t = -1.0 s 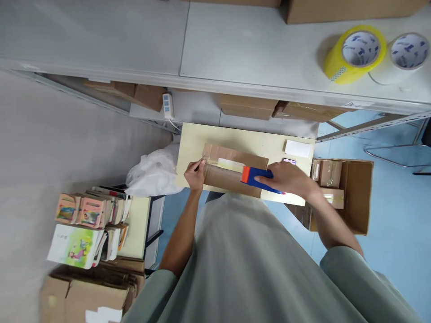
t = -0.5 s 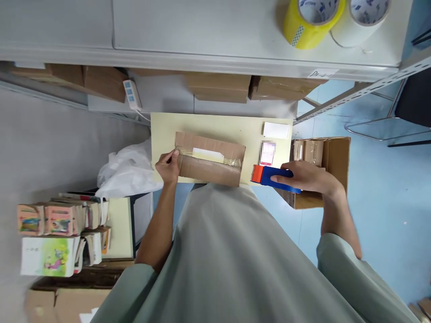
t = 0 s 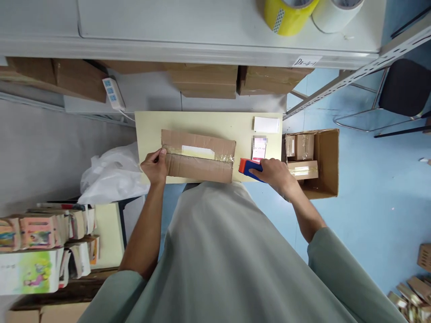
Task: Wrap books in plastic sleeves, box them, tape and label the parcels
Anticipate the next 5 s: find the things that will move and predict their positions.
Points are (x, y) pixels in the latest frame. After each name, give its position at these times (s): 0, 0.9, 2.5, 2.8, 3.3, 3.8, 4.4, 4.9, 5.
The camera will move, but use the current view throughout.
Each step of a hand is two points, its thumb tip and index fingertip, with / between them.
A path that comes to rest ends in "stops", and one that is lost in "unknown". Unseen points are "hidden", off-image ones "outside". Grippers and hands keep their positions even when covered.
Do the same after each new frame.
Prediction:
brown cardboard box with white labels: (198, 156) (202, 157) (171, 147) stops
orange and blue tape dispenser: (256, 170) (252, 156) (234, 170) (235, 170) (233, 167) (225, 158) (222, 155) (222, 150) (221, 149)
left hand: (163, 150)/(163, 148) (165, 152)/(169, 153) (158, 168)/(138, 160) (173, 154)/(154, 144) (188, 150)/(185, 147) (188, 150)/(180, 143) (193, 151)/(179, 137) stops
right hand: (252, 170)/(261, 171) (245, 154)/(251, 163) (232, 178)/(237, 173) (233, 176)/(236, 171) (233, 172)/(234, 168) (227, 164)/(226, 158) (228, 157)/(223, 155) (227, 151)/(221, 150) (227, 149)/(221, 147)

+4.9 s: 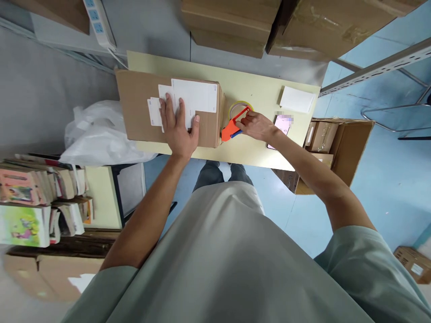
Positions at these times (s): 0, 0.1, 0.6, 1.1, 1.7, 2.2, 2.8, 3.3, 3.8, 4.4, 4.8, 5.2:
brown cardboard box with white labels: (170, 109) (170, 110) (170, 110) (169, 106) (176, 107) (177, 111) (175, 102) (169, 101) (180, 114) (184, 118) (180, 109) (181, 104)
orange and blue tape dispenser: (236, 124) (235, 123) (237, 119) (234, 118) (220, 146) (247, 120) (227, 139) (201, 146) (246, 125) (242, 134) (221, 145) (226, 147)
left hand: (201, 118)/(185, 98) (201, 118)/(185, 97) (200, 117)/(184, 97) (209, 98)/(190, 73) (221, 130)/(218, 117) (221, 132)/(217, 119) (198, 112)/(198, 101) (214, 87)/(213, 79) (228, 124)/(228, 121) (223, 114)/(224, 104) (224, 120)/(226, 111) (219, 138)/(222, 132)
right hand: (242, 126)/(234, 124) (242, 123)/(234, 121) (241, 122)/(238, 120) (241, 122)/(233, 118) (222, 153)/(218, 154) (244, 128)/(246, 122) (231, 144)/(228, 139) (207, 152)/(202, 149) (250, 132)/(246, 128) (247, 138)/(241, 132) (225, 150)/(220, 149) (232, 154)/(226, 148)

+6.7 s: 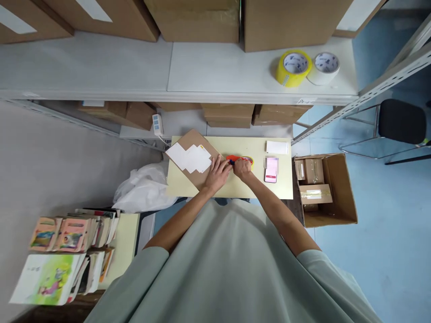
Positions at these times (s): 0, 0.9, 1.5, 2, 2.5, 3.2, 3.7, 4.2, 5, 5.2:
brown cardboard box with white labels: (194, 160) (193, 158) (193, 159) (191, 159) (174, 162) (198, 161) (203, 163) (223, 152) (224, 160) (223, 161)
orange and blue tape dispenser: (239, 161) (239, 156) (239, 156) (249, 156) (219, 81) (221, 70) stops
left hand: (228, 171)/(232, 166) (227, 175)/(234, 170) (226, 176)/(235, 170) (225, 177)/(231, 174) (209, 119)/(210, 102) (198, 140)/(191, 132) (205, 131)/(199, 138) (194, 139)/(195, 148) (237, 161)/(234, 160) (244, 160)/(242, 163)
right hand: (235, 165)/(237, 164) (236, 163)/(236, 164) (237, 166)/(237, 167) (241, 160)/(251, 158) (210, 95)/(220, 86) (237, 147)/(240, 148) (235, 173)/(223, 174) (259, 162)/(249, 158) (256, 157)/(253, 164) (254, 158)/(251, 163)

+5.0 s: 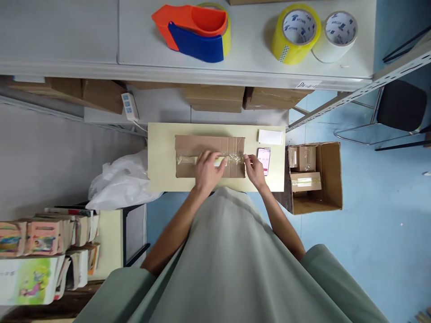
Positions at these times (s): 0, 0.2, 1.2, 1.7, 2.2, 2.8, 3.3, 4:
left hand: (224, 157)/(220, 156) (233, 156)/(231, 159) (218, 161)/(220, 157) (186, 157)/(180, 166) (180, 164)/(181, 165) (174, 171)/(178, 166) (255, 140)/(253, 133) (256, 141)/(254, 130)
right hand: (245, 154)/(243, 160) (243, 155)/(240, 158) (237, 155)/(239, 155) (233, 158)/(241, 160) (237, 168)/(241, 173) (249, 177)/(245, 171) (274, 148)/(273, 145) (273, 143)/(273, 139)

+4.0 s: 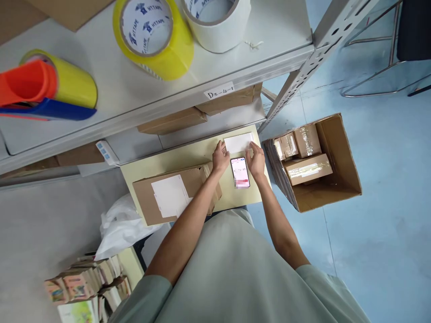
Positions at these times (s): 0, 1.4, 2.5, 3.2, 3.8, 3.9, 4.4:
white shipping label: (238, 143) (242, 141) (218, 149) (186, 183) (124, 253) (103, 264) (57, 276)
left hand: (229, 151)/(223, 138) (230, 137)/(227, 141) (207, 141)/(207, 148) (160, 187)/(164, 197) (85, 268)/(118, 253) (84, 285)/(107, 271) (37, 304)/(59, 293)
right hand: (247, 149)/(247, 142) (234, 147)/(232, 147) (226, 137)/(229, 148) (209, 151)/(212, 166) (138, 254)/(171, 246) (115, 268)/(153, 257) (66, 270)/(110, 258)

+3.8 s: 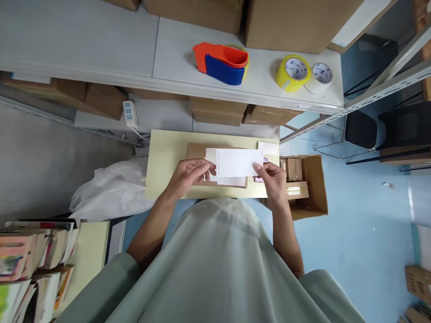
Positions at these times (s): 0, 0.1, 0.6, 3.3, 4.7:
white shipping label: (240, 162) (227, 164) (176, 167) (179, 164) (223, 171)
left hand: (211, 164)/(213, 171) (202, 178)/(203, 181) (145, 186)/(147, 190) (128, 146)/(124, 140) (208, 172)/(201, 174)
right hand: (253, 164)/(257, 175) (243, 165)/(249, 176) (189, 163)/(203, 174) (186, 168)/(198, 173) (239, 171)/(238, 176)

